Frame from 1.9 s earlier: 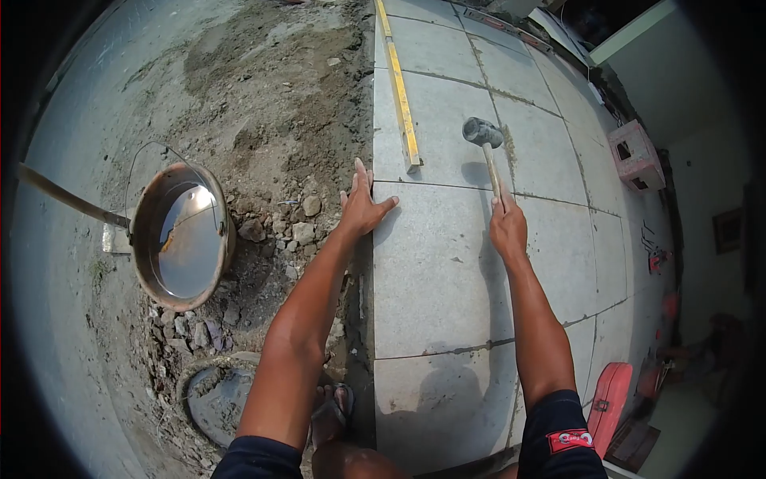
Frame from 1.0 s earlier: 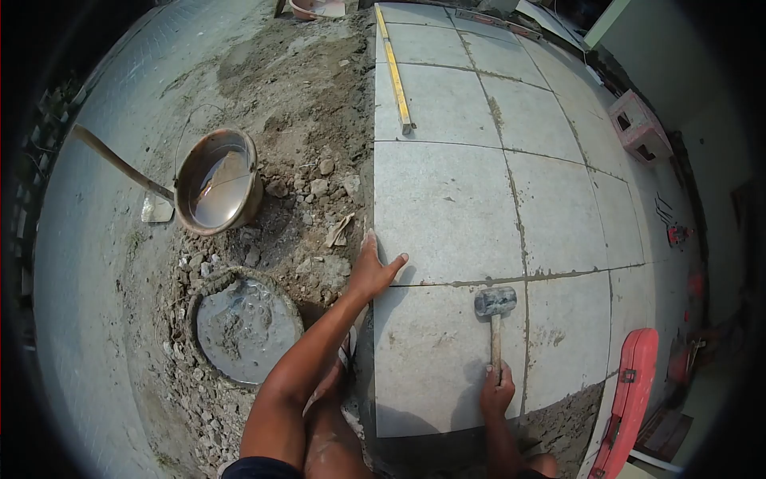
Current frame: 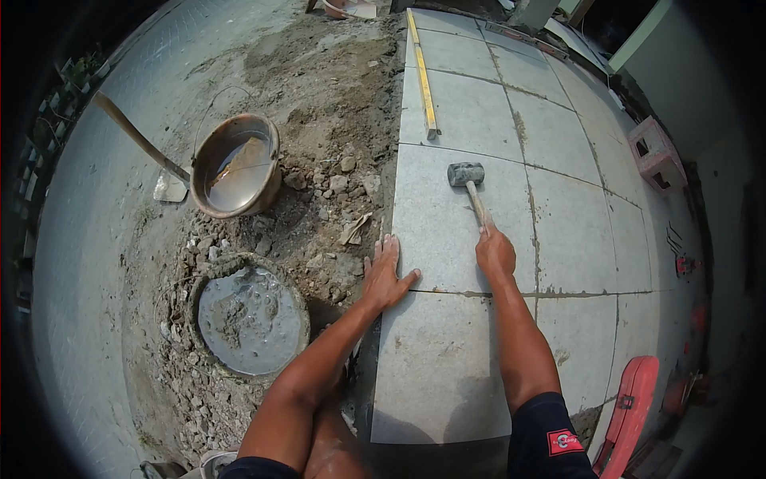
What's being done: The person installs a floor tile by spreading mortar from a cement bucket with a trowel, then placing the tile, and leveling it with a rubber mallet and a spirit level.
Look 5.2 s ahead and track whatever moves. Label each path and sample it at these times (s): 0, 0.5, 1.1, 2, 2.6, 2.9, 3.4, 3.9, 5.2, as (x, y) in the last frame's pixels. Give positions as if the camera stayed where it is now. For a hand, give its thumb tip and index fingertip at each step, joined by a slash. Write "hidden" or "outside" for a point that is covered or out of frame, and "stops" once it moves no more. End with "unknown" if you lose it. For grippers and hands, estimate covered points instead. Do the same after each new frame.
rubber mallet with wooden handle: (473, 192) (479, 216) (457, 375) stops
right hand: (483, 230)/(487, 218) (480, 267)/(487, 259) (475, 403)/(484, 398) (544, 265)/(546, 262) (579, 370)/(584, 362) (582, 358)/(593, 351) (583, 358)/(589, 351) (584, 354)/(582, 350) (585, 358)/(582, 355)

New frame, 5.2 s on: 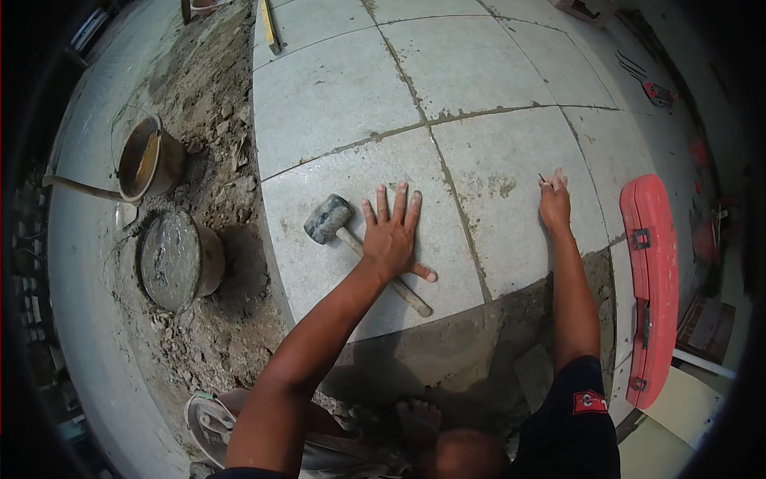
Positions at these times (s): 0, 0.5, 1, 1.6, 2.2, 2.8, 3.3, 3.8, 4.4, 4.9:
small thin nail: (542, 178) (524, 181) (528, 184) (531, 181) (528, 179) (528, 173) (504, 202) (462, 209) hidden hidden
right hand: (545, 184)/(542, 184) (527, 188)/(526, 178) (531, 194)/(534, 180) (532, 192)/(538, 180) (532, 190)/(538, 178) (533, 183)/(538, 175) (509, 216)/(506, 207) (471, 216)/(471, 210) (460, 207)/(463, 209) (461, 207)/(464, 211)

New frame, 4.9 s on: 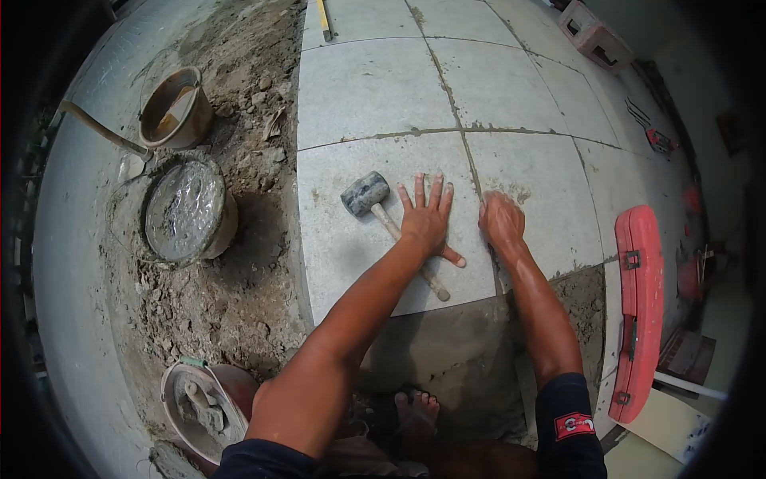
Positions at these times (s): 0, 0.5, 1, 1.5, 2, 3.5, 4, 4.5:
small thin nail: hidden (535, 205) (542, 208) (542, 207) (505, 218) hidden hidden hidden
right hand: (488, 203)/(490, 207) (536, 214)/(537, 204) (545, 215)/(551, 206) (544, 212)/(546, 205) (516, 223)/(511, 217) (430, 362)/(439, 352) (417, 349)/(425, 337) (380, 213)/(399, 199)

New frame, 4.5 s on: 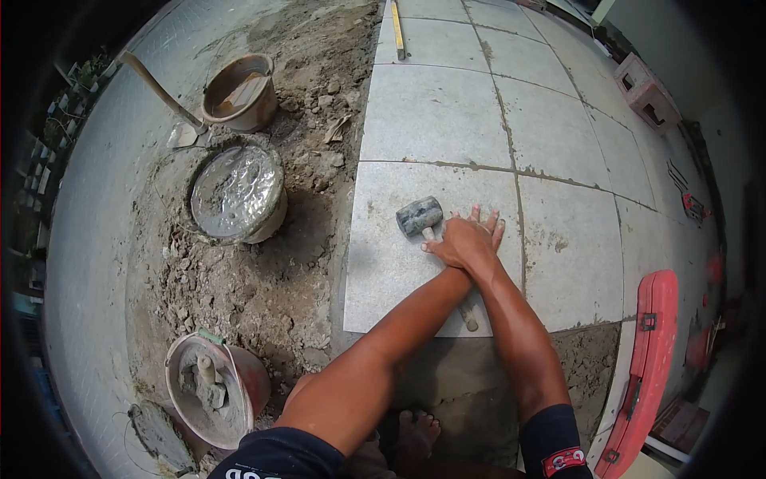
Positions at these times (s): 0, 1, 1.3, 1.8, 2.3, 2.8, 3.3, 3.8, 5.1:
rubber mallet with wooden handle: (430, 237) (502, 175) (508, 199) (506, 210) (528, 271) (561, 302) (544, 271) (530, 274) (522, 293)
left hand: (498, 253)/(501, 223) (494, 301)/(500, 222) stops
right hand: (434, 237)/(453, 228) (507, 179)/(509, 182) (509, 204)/(511, 208) (508, 213)/(511, 219) (535, 276)/(538, 269) (567, 309)/(569, 303) (549, 284)/(553, 274) (535, 286)/(537, 278) (528, 305)/(526, 308)

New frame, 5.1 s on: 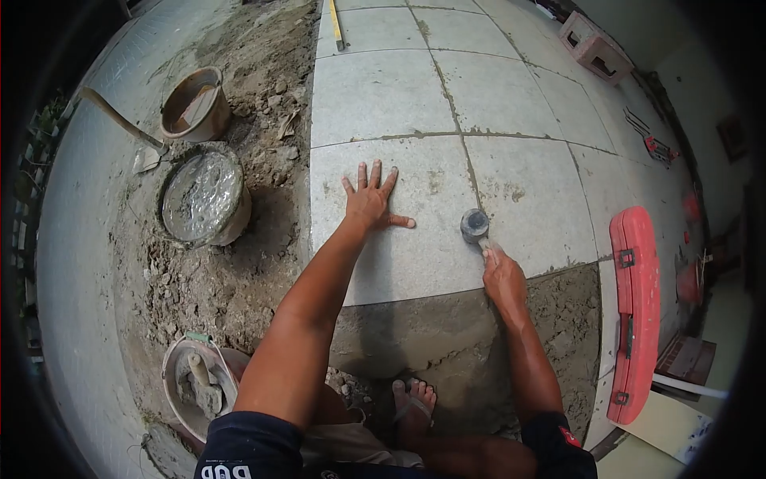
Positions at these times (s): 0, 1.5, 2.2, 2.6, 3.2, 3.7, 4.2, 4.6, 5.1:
rubber mallet with wooden handle: (483, 243) (534, 193) (537, 202) stops
right hand: (490, 252)/(490, 256) (530, 202)/(539, 198) (422, 214)/(442, 187) (422, 214)/(442, 189) (427, 212)/(445, 190) (426, 213)/(441, 190) (418, 218)/(430, 191) (417, 218)/(427, 191) (422, 214)/(429, 190)

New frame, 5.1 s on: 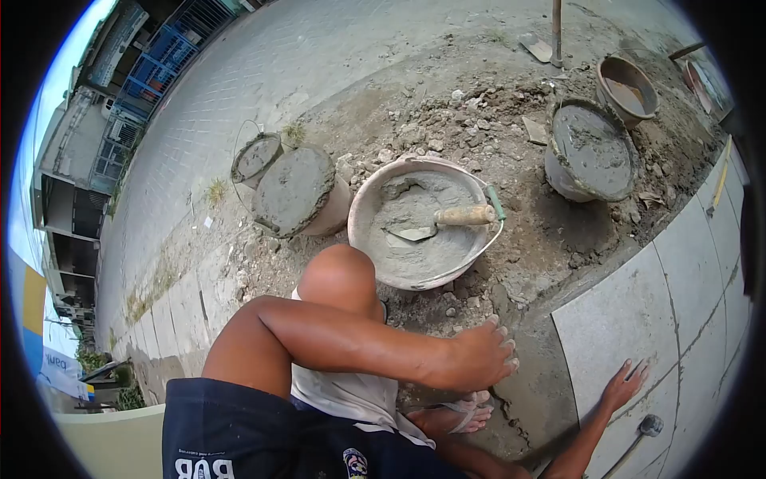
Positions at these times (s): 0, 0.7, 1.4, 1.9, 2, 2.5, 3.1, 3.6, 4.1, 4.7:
left hand: (482, 384)/(511, 360) (455, 381)/(495, 357) (454, 401)/(516, 390) (477, 411)/(535, 392) (477, 411)/(536, 393) (484, 417)/(540, 389) (489, 399)/(543, 371) unknown

